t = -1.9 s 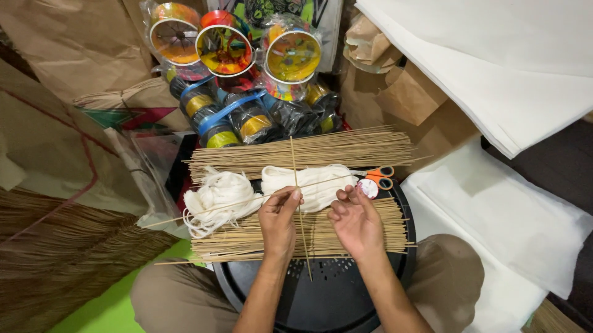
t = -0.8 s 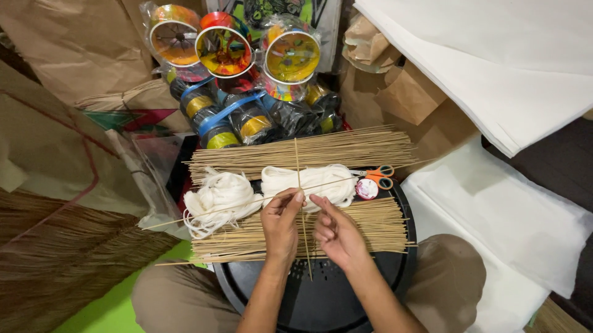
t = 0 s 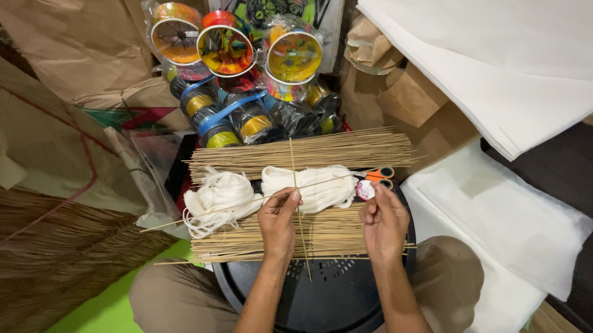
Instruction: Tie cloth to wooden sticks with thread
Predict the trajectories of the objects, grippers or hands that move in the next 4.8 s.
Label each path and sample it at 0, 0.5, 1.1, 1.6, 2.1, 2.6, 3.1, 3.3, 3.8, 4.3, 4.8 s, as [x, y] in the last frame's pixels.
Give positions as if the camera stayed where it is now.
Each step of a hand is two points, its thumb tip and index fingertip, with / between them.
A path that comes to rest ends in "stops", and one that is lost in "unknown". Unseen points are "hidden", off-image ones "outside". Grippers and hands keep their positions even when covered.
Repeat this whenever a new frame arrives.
crossed pair of thin wooden sticks: [296, 189] [301, 191] [308, 194] [311, 200] [309, 201] [313, 203] [316, 203] [316, 203] [316, 203] [318, 202] [321, 203]
left hand: [296, 193]/[295, 188] [301, 196]/[299, 191] [309, 197]/[308, 194] [314, 205]/[312, 201] [313, 205]/[311, 203] [319, 207]/[314, 204] [320, 209]/[317, 205] stops
right hand: [378, 192]/[373, 183] [387, 176]/[384, 178] [342, 206]/[333, 204] [322, 201]/[319, 200] [321, 200]/[312, 199] [325, 200]/[315, 200] [327, 200]/[316, 200] [327, 199]/[318, 202] [329, 200]/[318, 202] [331, 199]/[320, 201] [333, 200]/[325, 202]

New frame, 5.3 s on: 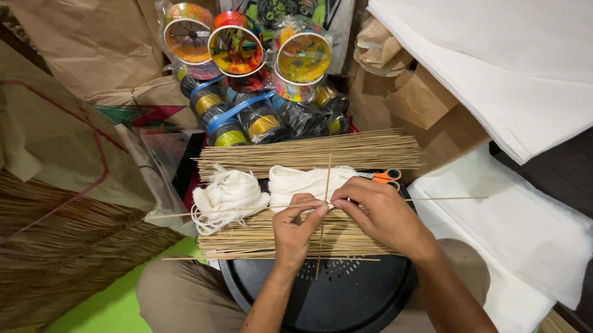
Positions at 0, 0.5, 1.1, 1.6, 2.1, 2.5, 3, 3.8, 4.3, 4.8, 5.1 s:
crossed pair of thin wooden sticks: [326, 203] [325, 204] [324, 209] [329, 216] [329, 217] [322, 212] stops
left hand: [329, 208]/[327, 205] [328, 207]/[326, 205] [326, 212]/[323, 213] [332, 218]/[330, 217] [332, 220]/[330, 217] [326, 215]/[324, 212] stops
right hand: [340, 200]/[331, 202] [331, 221]/[329, 223] [306, 210]/[302, 202] [309, 195]/[298, 194] [307, 179]/[300, 177] [319, 204]/[310, 198] [356, 168]/[347, 148] [328, 219]/[334, 191] [321, 205]/[312, 198] [327, 208]/[322, 208] [328, 215]/[324, 212]

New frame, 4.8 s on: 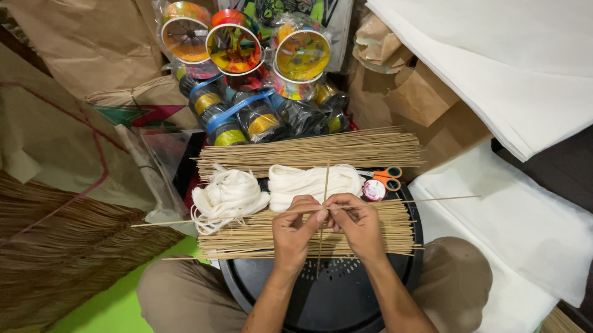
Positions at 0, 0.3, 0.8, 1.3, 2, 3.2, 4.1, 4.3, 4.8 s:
crossed pair of thin wooden sticks: [324, 209] [325, 207] [326, 207] [324, 207] [328, 215] [336, 223] [329, 216] stops
left hand: [326, 213]/[325, 209] [326, 212]/[325, 209] [327, 211]/[327, 207] [325, 210]/[325, 207] [331, 218]/[331, 215] [336, 227]/[337, 223] [330, 220]/[331, 216] stops
right hand: [330, 206]/[325, 207] [331, 213]/[327, 210] [333, 224]/[328, 216] [332, 227]/[331, 226] [327, 210]/[335, 206] [320, 181]/[314, 184] [351, 241]/[338, 221] [338, 215]/[330, 182] [322, 206]/[318, 206]

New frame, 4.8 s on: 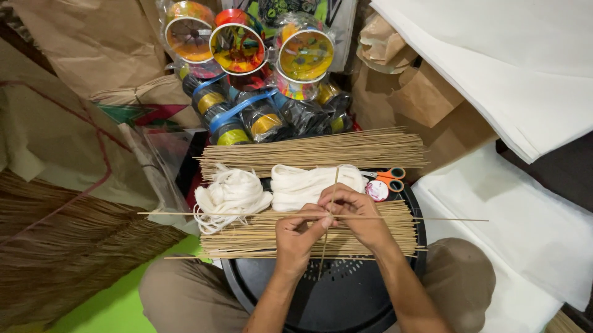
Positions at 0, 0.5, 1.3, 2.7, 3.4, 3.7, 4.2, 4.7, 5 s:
left hand: [332, 219]/[334, 219] [329, 218]/[330, 214] [332, 217]/[331, 214] [336, 226]/[337, 225] [331, 221]/[332, 219] [333, 224]/[335, 224] [333, 224]/[334, 221] [323, 219]/[321, 215] [326, 219]/[329, 222]
right hand: [326, 205]/[321, 205] [334, 214]/[328, 210] [343, 242]/[329, 220] [341, 207]/[334, 212] [347, 235]/[336, 202] [327, 210]/[309, 186] [326, 209]/[321, 210] [331, 226]/[328, 219] [340, 239]/[335, 234]

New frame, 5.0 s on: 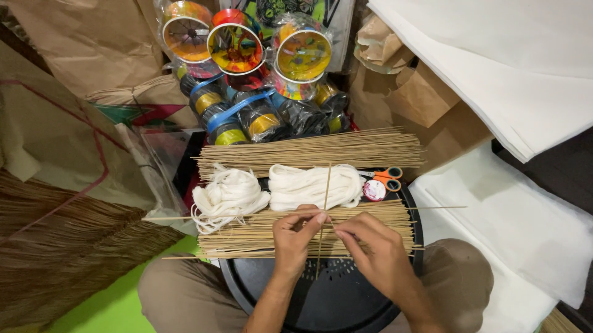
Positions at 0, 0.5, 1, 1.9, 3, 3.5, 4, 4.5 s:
crossed pair of thin wooden sticks: [324, 212] [326, 214] [329, 222] [312, 214] [316, 209] [316, 210] [319, 215] [321, 213]
left hand: [325, 215]/[328, 218] [327, 217]/[329, 218] [332, 224]/[331, 223] [315, 220]/[315, 216] [319, 214]/[318, 211] stops
right hand: [339, 235]/[334, 229] [344, 235]/[338, 233] [331, 215]/[341, 219] [323, 213]/[318, 213] [318, 212]/[309, 208] [327, 216]/[320, 213] [320, 213]/[306, 206] [321, 206]/[322, 208]

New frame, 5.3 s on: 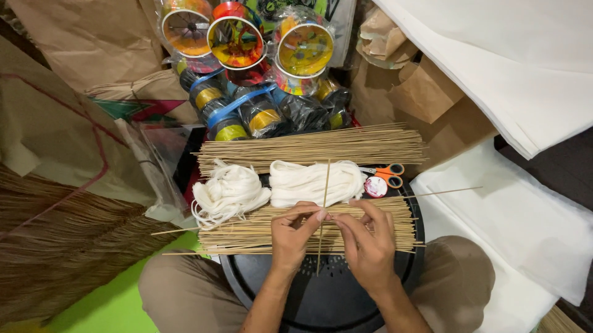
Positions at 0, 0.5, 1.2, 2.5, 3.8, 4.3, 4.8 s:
right hand: [339, 220]/[337, 216] [340, 218]/[337, 213] [345, 215]/[342, 214] [344, 213]/[343, 213] [340, 209]/[335, 209] stops

